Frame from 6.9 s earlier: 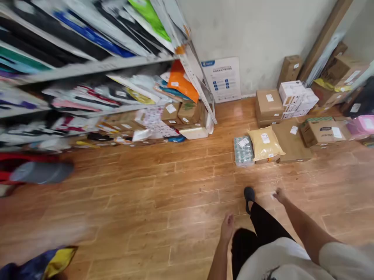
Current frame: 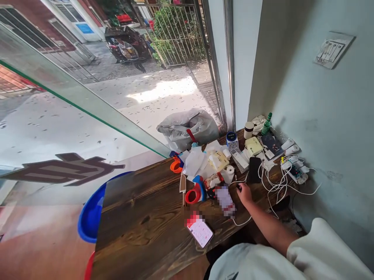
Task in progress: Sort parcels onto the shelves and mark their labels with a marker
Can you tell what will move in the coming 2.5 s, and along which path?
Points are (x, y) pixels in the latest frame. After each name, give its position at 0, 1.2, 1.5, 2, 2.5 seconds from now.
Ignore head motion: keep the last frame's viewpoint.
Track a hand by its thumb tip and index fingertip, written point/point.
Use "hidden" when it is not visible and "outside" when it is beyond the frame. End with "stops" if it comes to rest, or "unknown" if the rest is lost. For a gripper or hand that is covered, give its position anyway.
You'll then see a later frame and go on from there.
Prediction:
black marker: hidden hidden (239, 160) (231, 224) outside
right hand: (239, 188)/(238, 186) (234, 164)/(233, 163) (234, 161)/(235, 158) (225, 234)/(222, 232) outside

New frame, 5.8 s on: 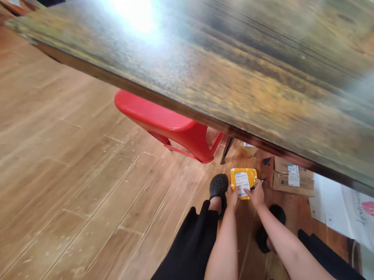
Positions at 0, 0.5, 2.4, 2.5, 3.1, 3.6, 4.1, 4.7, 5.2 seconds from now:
black marker: (257, 185) (270, 213) hidden hidden hidden hidden hidden hidden hidden
orange parcel with white label: (244, 183) (251, 194) outside outside outside hidden outside hidden outside
left hand: (236, 187)/(233, 185) (250, 197)/(241, 189) unknown
right hand: (246, 189)/(253, 182) (260, 204)/(273, 203) unknown

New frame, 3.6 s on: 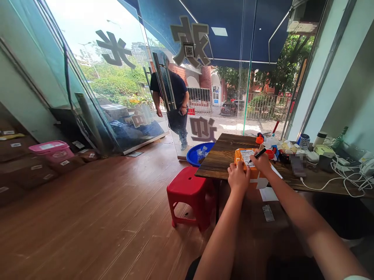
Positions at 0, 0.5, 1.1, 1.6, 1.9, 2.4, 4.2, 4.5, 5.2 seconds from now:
black marker: (259, 154) (259, 154) (259, 154) (261, 153) (261, 153) (263, 152) (272, 180) stops
left hand: (246, 167)/(243, 165) (246, 167)/(243, 165) (246, 167)/(242, 165) (246, 167)/(243, 165) (246, 167)/(243, 165) (247, 167)/(243, 165) (234, 174)/(236, 174) unknown
right hand: (251, 156)/(255, 158) (251, 156)/(256, 158) (252, 155)/(257, 157) (253, 155)/(258, 157) (253, 154)/(258, 157) (255, 154)/(259, 157) (265, 172)/(269, 167) stops

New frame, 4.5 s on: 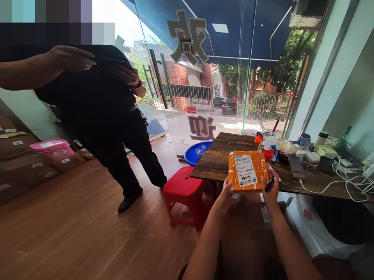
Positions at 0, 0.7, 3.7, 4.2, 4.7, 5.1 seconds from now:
black marker: (269, 184) (269, 184) (283, 229) (285, 243) (287, 258) (284, 256)
orange parcel with white label: (248, 172) (247, 172) (245, 213) stops
flat brown cardboard box: (264, 215) (264, 215) (268, 225) (269, 233) (269, 242) (269, 250)
right hand: (262, 176)/(267, 171) (262, 177)/(266, 172) (281, 229)/(283, 223) unknown

